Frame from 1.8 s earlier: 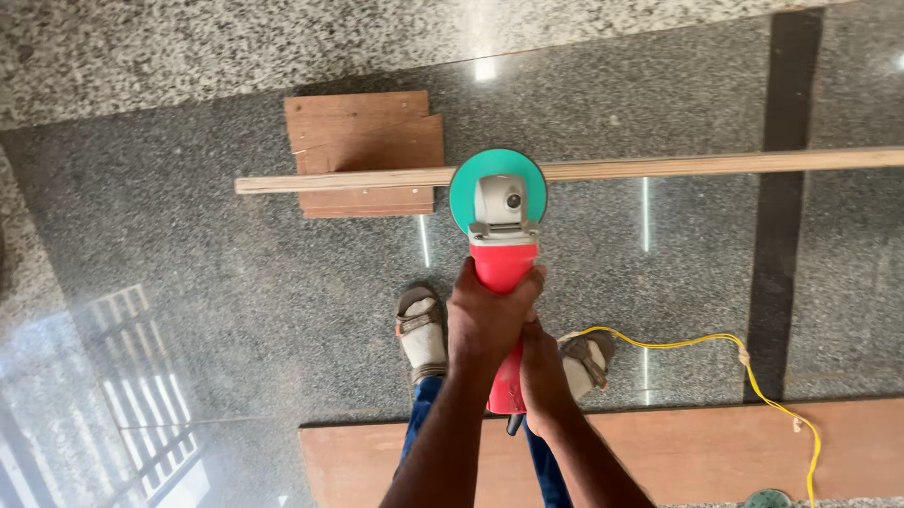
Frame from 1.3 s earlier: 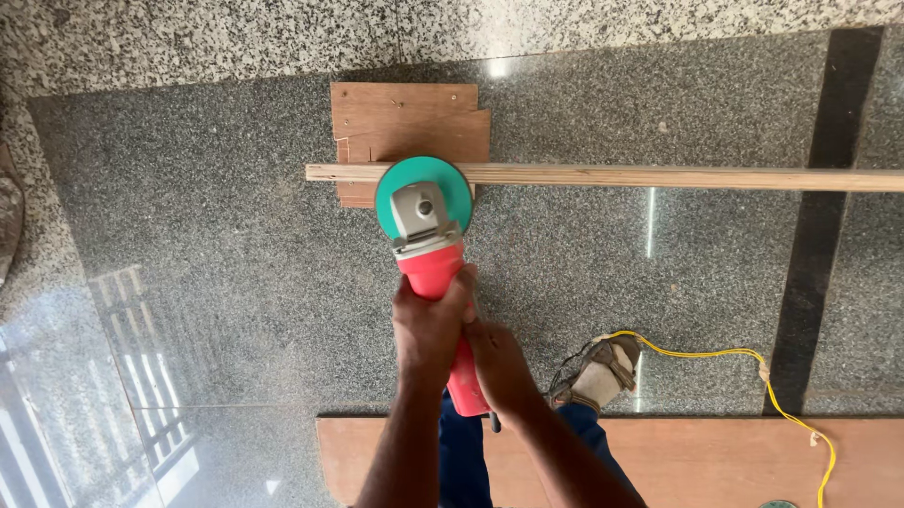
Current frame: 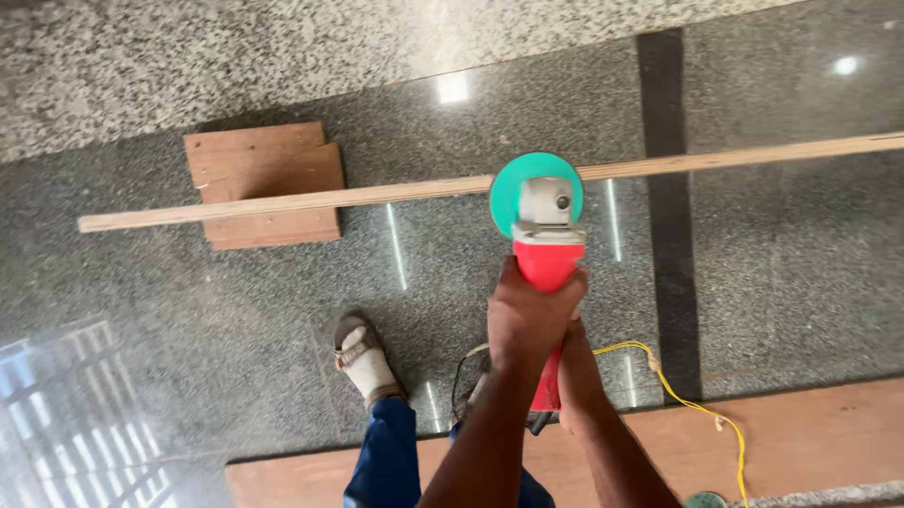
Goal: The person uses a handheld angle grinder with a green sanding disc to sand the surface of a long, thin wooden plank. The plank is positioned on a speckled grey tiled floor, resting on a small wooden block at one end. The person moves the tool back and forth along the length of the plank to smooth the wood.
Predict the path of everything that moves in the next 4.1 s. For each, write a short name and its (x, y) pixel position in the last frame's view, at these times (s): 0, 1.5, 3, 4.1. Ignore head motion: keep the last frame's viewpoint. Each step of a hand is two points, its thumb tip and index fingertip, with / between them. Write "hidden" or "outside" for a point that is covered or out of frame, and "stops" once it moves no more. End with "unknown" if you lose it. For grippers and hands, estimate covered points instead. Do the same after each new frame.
red angle grinder with green disc: (547, 268) (610, 256) (508, 278) (414, 286)
left hand: (584, 272)/(535, 263) (652, 265)/(589, 256) (523, 292)/(484, 282) (443, 285)/(425, 280)
right hand: (573, 311)/(538, 309) (631, 301)/(588, 296) (526, 328)/(495, 324) (450, 330)/(430, 345)

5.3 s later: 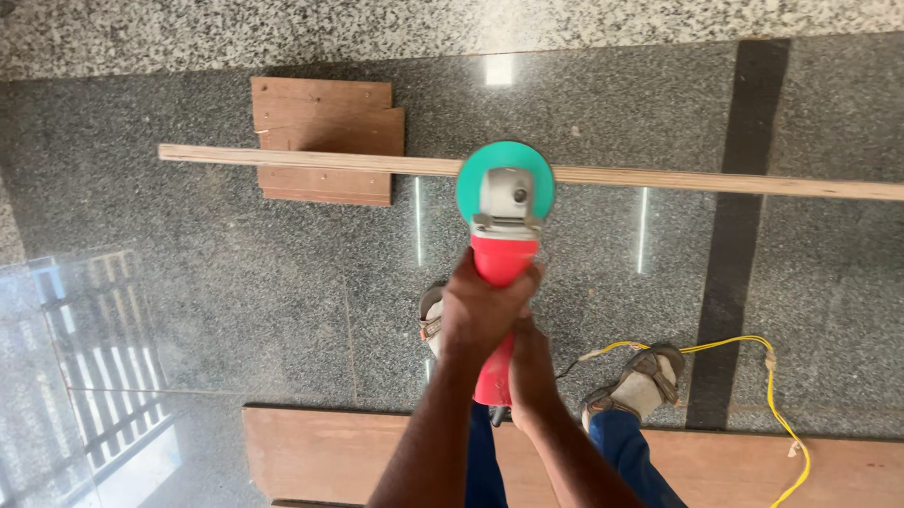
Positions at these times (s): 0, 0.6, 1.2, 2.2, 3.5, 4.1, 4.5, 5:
red angle grinder with green disc: (503, 261) (440, 265) (457, 267) (507, 266) (773, 272) (694, 243) (591, 242) (652, 275)
left hand: (536, 271)/(508, 258) (473, 268)/(463, 263) (502, 268)/(489, 269) (546, 269)/(523, 260) (844, 299)/(750, 265) (755, 259)/(673, 242) (642, 249)/(597, 242) (712, 286)/(658, 267)
right hand: (524, 309)/(491, 319) (471, 313)/(446, 338) (495, 315)/(474, 345) (537, 309)/(507, 340) (776, 330)/(713, 319) (714, 295)/(656, 290) (621, 289)/(572, 300) (676, 325)/(633, 337)

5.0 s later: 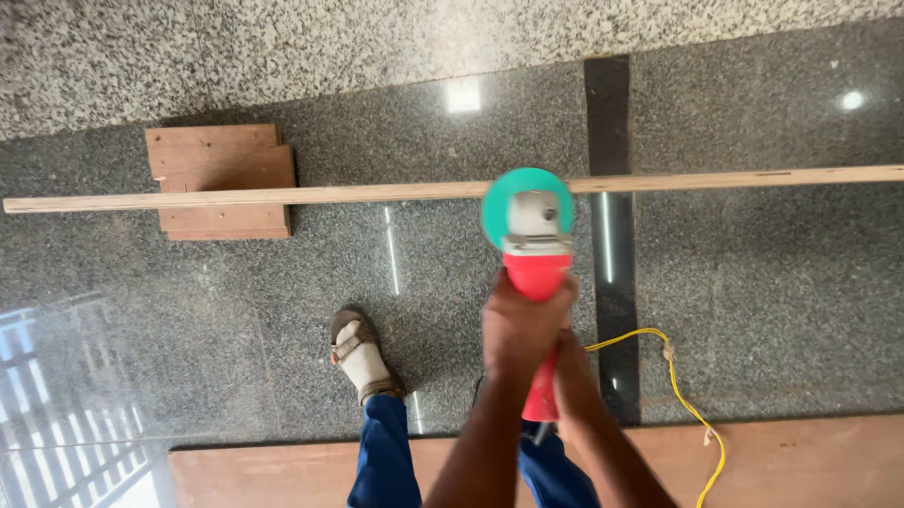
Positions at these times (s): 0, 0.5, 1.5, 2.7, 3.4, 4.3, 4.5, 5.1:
red angle grinder with green disc: (537, 277) (558, 261) (406, 274) (443, 272) (597, 272) (713, 248) (689, 243) (608, 258)
left hand: (571, 282)/(534, 269) (595, 267)/(554, 254) (435, 274)/(420, 269) (480, 272)/(462, 265) (650, 274)/(613, 264) (779, 259)/(701, 245) (749, 253)/(675, 241) (667, 260)/(623, 253)
right hand: (568, 322)/(537, 337) (583, 309)/(549, 305) (445, 317)/(424, 344) (486, 308)/(466, 348) (629, 307)/(585, 333) (737, 296)/(680, 299) (718, 288)/(663, 287) (642, 300)/(600, 304)

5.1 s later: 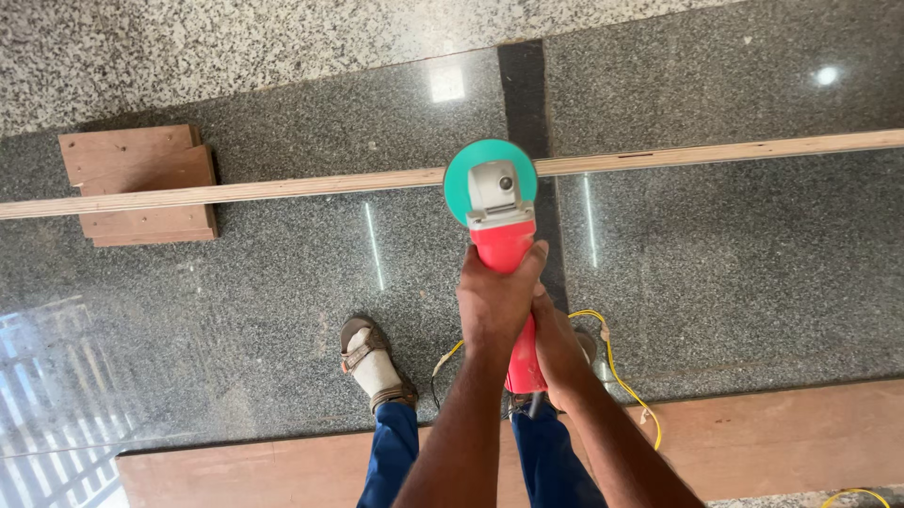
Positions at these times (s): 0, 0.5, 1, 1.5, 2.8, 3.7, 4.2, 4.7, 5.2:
red angle grinder with green disc: (503, 248) (603, 247) (455, 256) (575, 247) (552, 248) (308, 255) (456, 265) (366, 273) (431, 265)
left hand: (544, 247)/(512, 243) (639, 260)/(580, 253) (488, 252)/(466, 253) (605, 260)/(546, 252) (574, 264)/(521, 249) (335, 249)/(330, 249) (467, 274)/(438, 263) (393, 266)/(385, 263) (450, 264)/(428, 256)
right hand: (542, 289)/(509, 296) (632, 300)/(586, 297) (497, 292)/(463, 319) (604, 300)/(560, 298) (573, 299)/(532, 295) (351, 285)/(337, 329) (480, 313)/(453, 320) (413, 307)/(394, 342) (462, 307)/(436, 313)

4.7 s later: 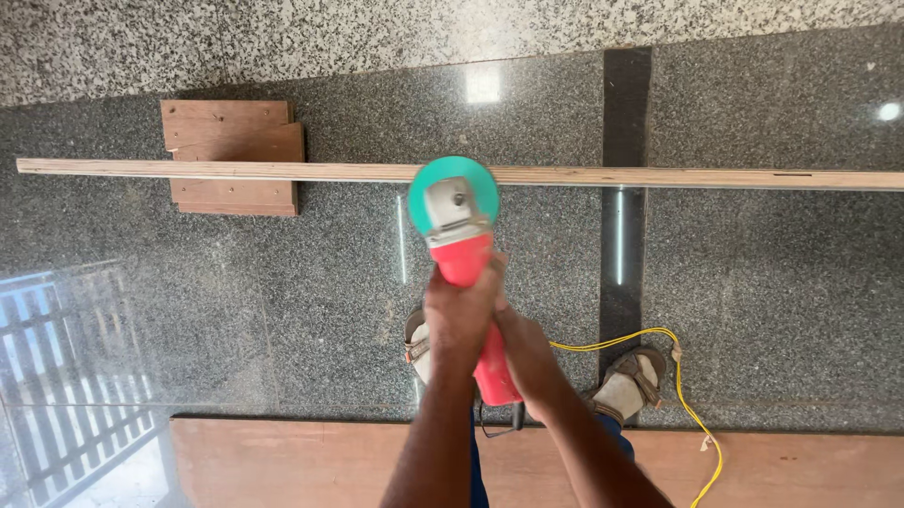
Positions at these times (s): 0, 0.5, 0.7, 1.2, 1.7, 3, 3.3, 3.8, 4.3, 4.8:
red angle grinder with green disc: (462, 262) (530, 261) (453, 258) (575, 269) (447, 239) (660, 276) (547, 258) (667, 290) (579, 278) (611, 281)
left hand: (500, 258)/(484, 254) (564, 263)/(530, 252) (491, 253)/(478, 252) (612, 280)/(555, 265) (477, 239)/(453, 235) (718, 286)/(662, 268) (595, 260)/(572, 256) (710, 296)/(647, 278) (632, 277)/(591, 263) (670, 283)/(626, 270)
right hand: (505, 303)/(476, 336) (555, 307)/(521, 311) (498, 299)/(475, 329) (597, 319)/(561, 311) (481, 279)/(447, 298) (680, 326)/(635, 325) (584, 299)/(553, 329) (680, 344)/(637, 341) (606, 328)/(569, 346) (640, 327)/(600, 345)

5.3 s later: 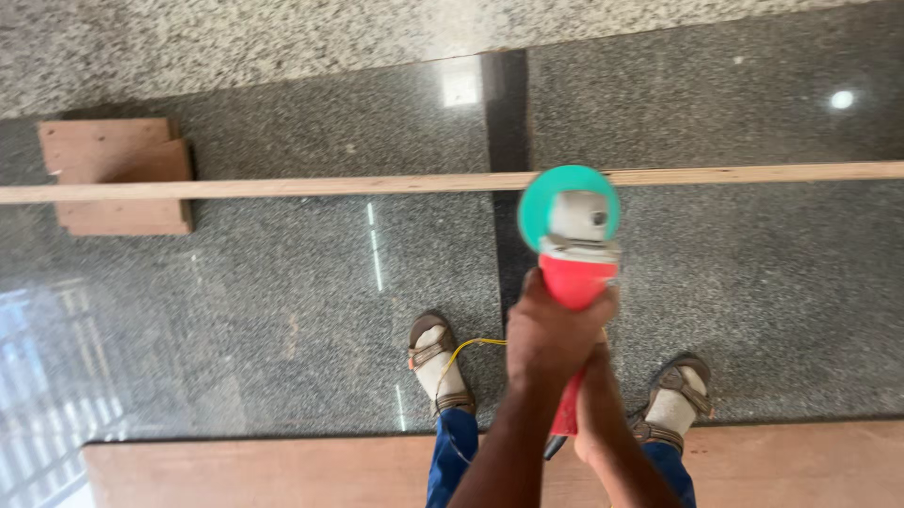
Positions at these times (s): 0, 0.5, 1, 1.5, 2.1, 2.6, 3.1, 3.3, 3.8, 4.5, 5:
red angle grinder with green disc: (575, 282) (442, 262) (519, 274) (431, 271) (534, 273) (593, 275) (477, 267) (543, 274) (645, 270) (604, 268) (508, 262)
left hand: (611, 291)/(557, 278) (476, 260)/(457, 253) (549, 283)/(508, 270) (465, 266)/(445, 260) (579, 274)/(547, 263) (636, 280)/(588, 268) (517, 264)/(499, 264) (591, 273)/(564, 267) (698, 281)/(636, 263) (648, 274)/(591, 263) (551, 259)/(523, 250)
right hand: (601, 338)/(565, 330) (481, 303)/(453, 335) (544, 326)/(516, 317) (470, 310)/(444, 341) (559, 322)/(528, 336) (615, 328)/(575, 330) (516, 306)/(489, 339) (574, 315)/(538, 343) (671, 320)/(625, 316) (629, 317)/(587, 317) (543, 301)/(511, 338)

